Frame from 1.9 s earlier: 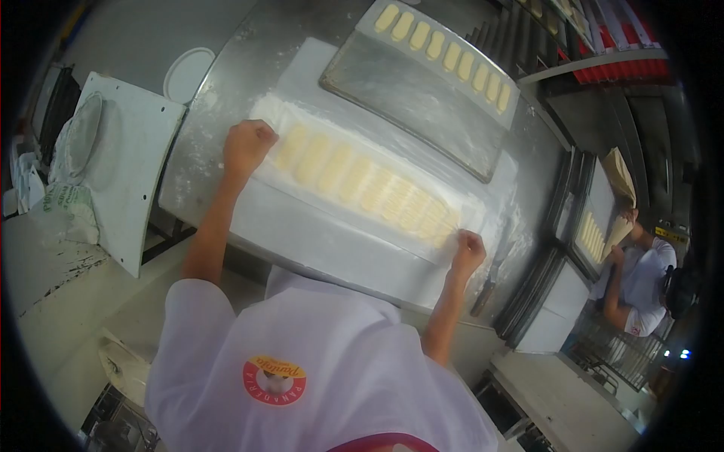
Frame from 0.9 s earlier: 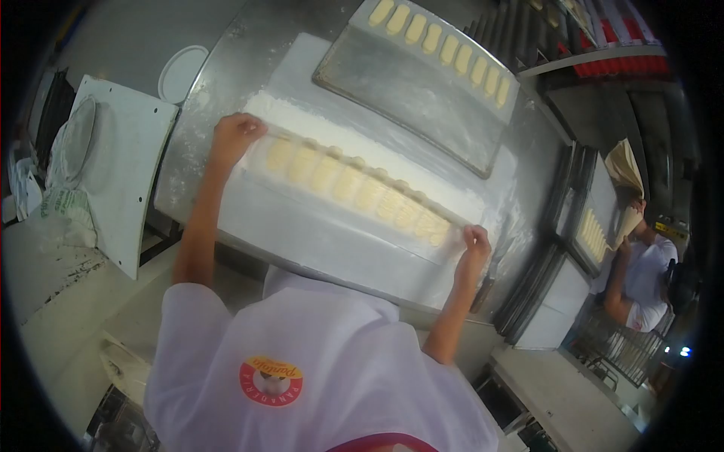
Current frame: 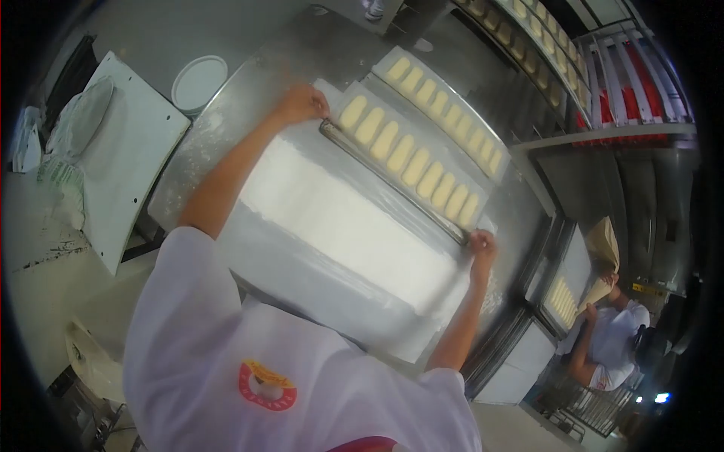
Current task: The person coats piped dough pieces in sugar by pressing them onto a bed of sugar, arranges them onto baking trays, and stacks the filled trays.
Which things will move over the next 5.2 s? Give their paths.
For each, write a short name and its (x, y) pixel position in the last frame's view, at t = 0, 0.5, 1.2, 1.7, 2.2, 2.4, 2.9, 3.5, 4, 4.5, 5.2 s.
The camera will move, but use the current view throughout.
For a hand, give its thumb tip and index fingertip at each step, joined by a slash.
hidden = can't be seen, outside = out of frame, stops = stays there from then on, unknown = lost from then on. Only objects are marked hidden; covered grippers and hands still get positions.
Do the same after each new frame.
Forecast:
parchment strip with a row of piped dough: (407, 162) (417, 150) (454, 87) (482, 52) (482, 52) (482, 52) (482, 52) hidden hidden hidden hidden
metal baking tray with sugared dough: (419, 145) (433, 135) (478, 70) (497, 41) (519, 52) stops
left hand: (323, 116)/(325, 108) (331, 111)/(338, 105) (361, 23)/(369, 24) (418, 9)/(422, 10) (424, 84)/(420, 61) (424, 165)/(426, 131) (431, 330)/(455, 324) (423, 359)/(457, 360) (427, 357)/(456, 356) (425, 359)/(460, 356) (421, 359)/(458, 355)
right hand: (474, 234)/(476, 234) (484, 239)/(481, 231) (531, 197)/(530, 192) (546, 186)/(546, 179) (481, 332)/(492, 330) (457, 366)/(469, 366) (469, 361)/(480, 356) (474, 360)/(483, 353) stops

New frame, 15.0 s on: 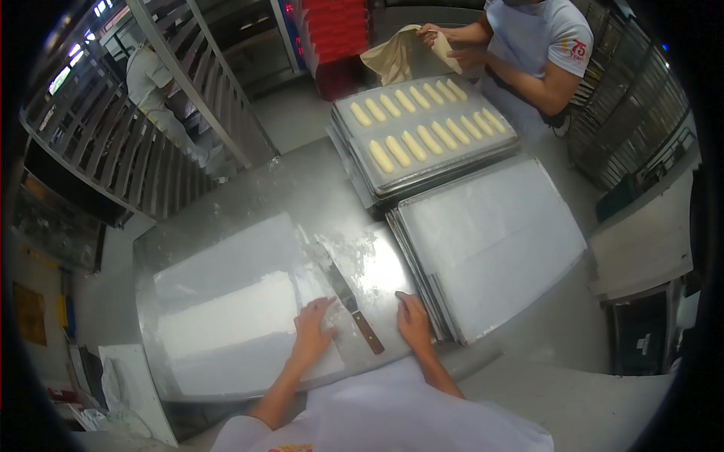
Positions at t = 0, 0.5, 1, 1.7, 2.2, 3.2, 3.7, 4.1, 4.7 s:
lined baking tray with piped dough: (423, 122) (423, 122) (423, 122) (423, 122) (422, 124) (425, 126) (427, 128) (427, 127) (338, 148)
left hand: (336, 335)/(336, 301) (362, 300)/(363, 278) (362, 300)/(363, 277) (370, 226)/(370, 204) (385, 208)/(381, 192) (375, 184)/(376, 182) (374, 169)/(372, 177) (376, 168)/(372, 166) (232, 250)/(229, 231)
right hand: (403, 305)/(400, 295) (404, 305)/(401, 294) (403, 304)/(400, 293) (403, 304)/(400, 293) (399, 306)/(396, 294) (517, 128)/(520, 129) (523, 124)/(521, 128) (523, 123)/(521, 126) (474, 155)/(470, 158)

